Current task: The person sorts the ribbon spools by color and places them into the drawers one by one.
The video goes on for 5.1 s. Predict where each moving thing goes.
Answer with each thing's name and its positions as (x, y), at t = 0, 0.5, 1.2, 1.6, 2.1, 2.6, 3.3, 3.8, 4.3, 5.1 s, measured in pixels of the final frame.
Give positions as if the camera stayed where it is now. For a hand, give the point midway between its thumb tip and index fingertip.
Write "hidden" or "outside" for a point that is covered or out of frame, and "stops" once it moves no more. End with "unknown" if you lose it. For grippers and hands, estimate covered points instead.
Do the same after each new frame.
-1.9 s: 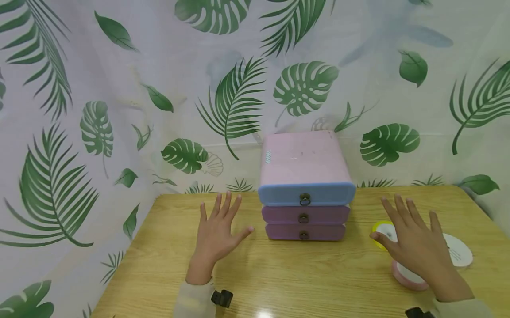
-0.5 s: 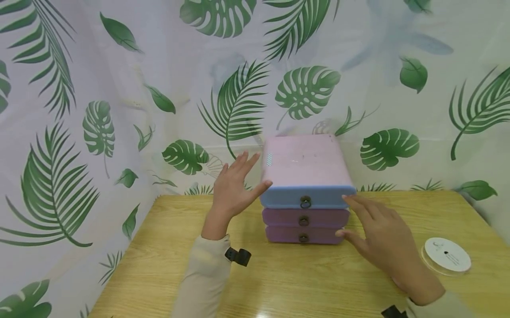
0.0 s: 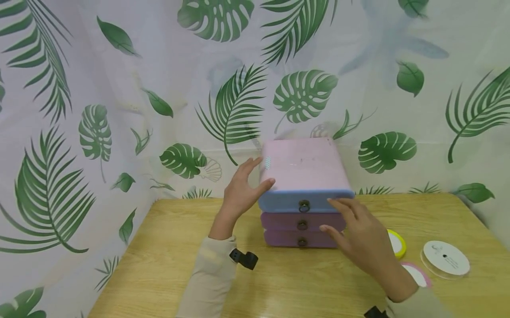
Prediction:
blue plastic drawer: (306, 201) (306, 201) (306, 201) (306, 201) (306, 201) (305, 202) (306, 203) (308, 212) (309, 222) (309, 231)
right hand: (327, 210) (315, 211) (309, 209) (310, 209) (308, 208) (306, 207) (305, 208) (307, 218) (309, 234) (311, 253)

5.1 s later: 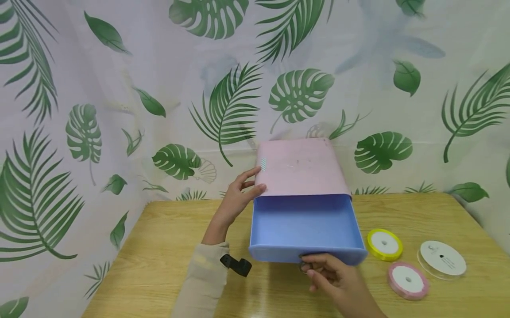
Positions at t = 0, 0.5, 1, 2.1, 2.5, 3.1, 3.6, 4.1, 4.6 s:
pink ribbon spool: (408, 280) (408, 280) (408, 280) (408, 280) (408, 280) (409, 280) (405, 279) (402, 273) (402, 257)
right hand: (308, 256) (314, 259) (343, 267) (407, 265) (404, 264) (400, 268) (396, 269) (397, 263) (395, 248)

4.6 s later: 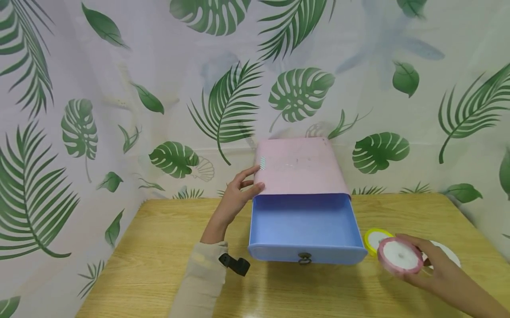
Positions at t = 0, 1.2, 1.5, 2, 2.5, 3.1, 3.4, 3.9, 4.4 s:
pink ribbon spool: (400, 256) (347, 221) (326, 225) (314, 224) (313, 236) stops
right hand: (392, 247) (341, 219) (321, 221) (310, 221) (309, 224) (325, 233) (335, 243) (335, 264) (322, 268)

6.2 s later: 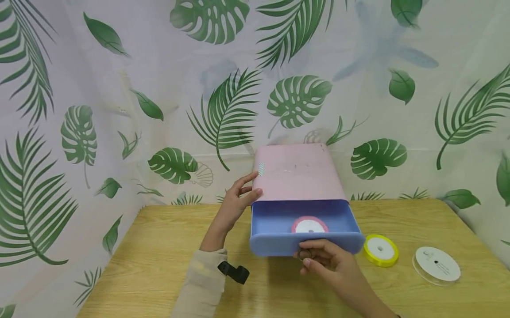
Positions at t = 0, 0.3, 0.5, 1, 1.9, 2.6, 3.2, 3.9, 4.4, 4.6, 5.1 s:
blue plastic drawer: (305, 232) (304, 226) (304, 222) (302, 214) (301, 208) stops
right hand: (306, 245) (303, 233) (301, 226) (301, 215) (299, 208) (302, 213) (309, 228) (305, 232) (298, 229) stops

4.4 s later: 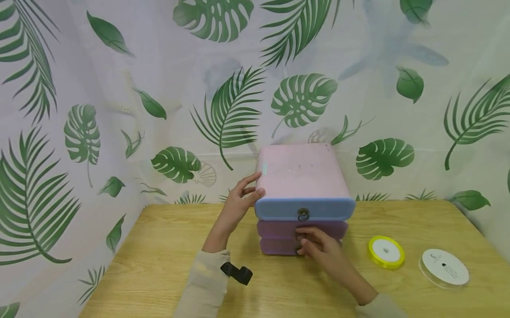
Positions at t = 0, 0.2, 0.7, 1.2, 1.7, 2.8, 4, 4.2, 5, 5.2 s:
purple plastic drawer: (302, 230) (302, 230) (302, 230) (302, 233) (304, 239) (306, 252) (306, 258) stops
right hand: (302, 230) (302, 229) (302, 229) (302, 233) (304, 239) (309, 262) (322, 278) (329, 279) (385, 269) (402, 261)

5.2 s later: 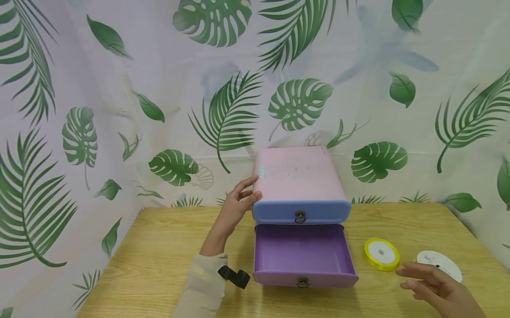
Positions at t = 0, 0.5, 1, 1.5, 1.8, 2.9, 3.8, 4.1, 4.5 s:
white ribbon spool: (438, 269) (438, 269) (438, 269) (438, 268) (437, 269) (436, 264) (413, 251) (402, 247) (371, 242)
right hand: (397, 262) (418, 253) (428, 244) (424, 252) (424, 254) (422, 249) (404, 241) (394, 237) (370, 234)

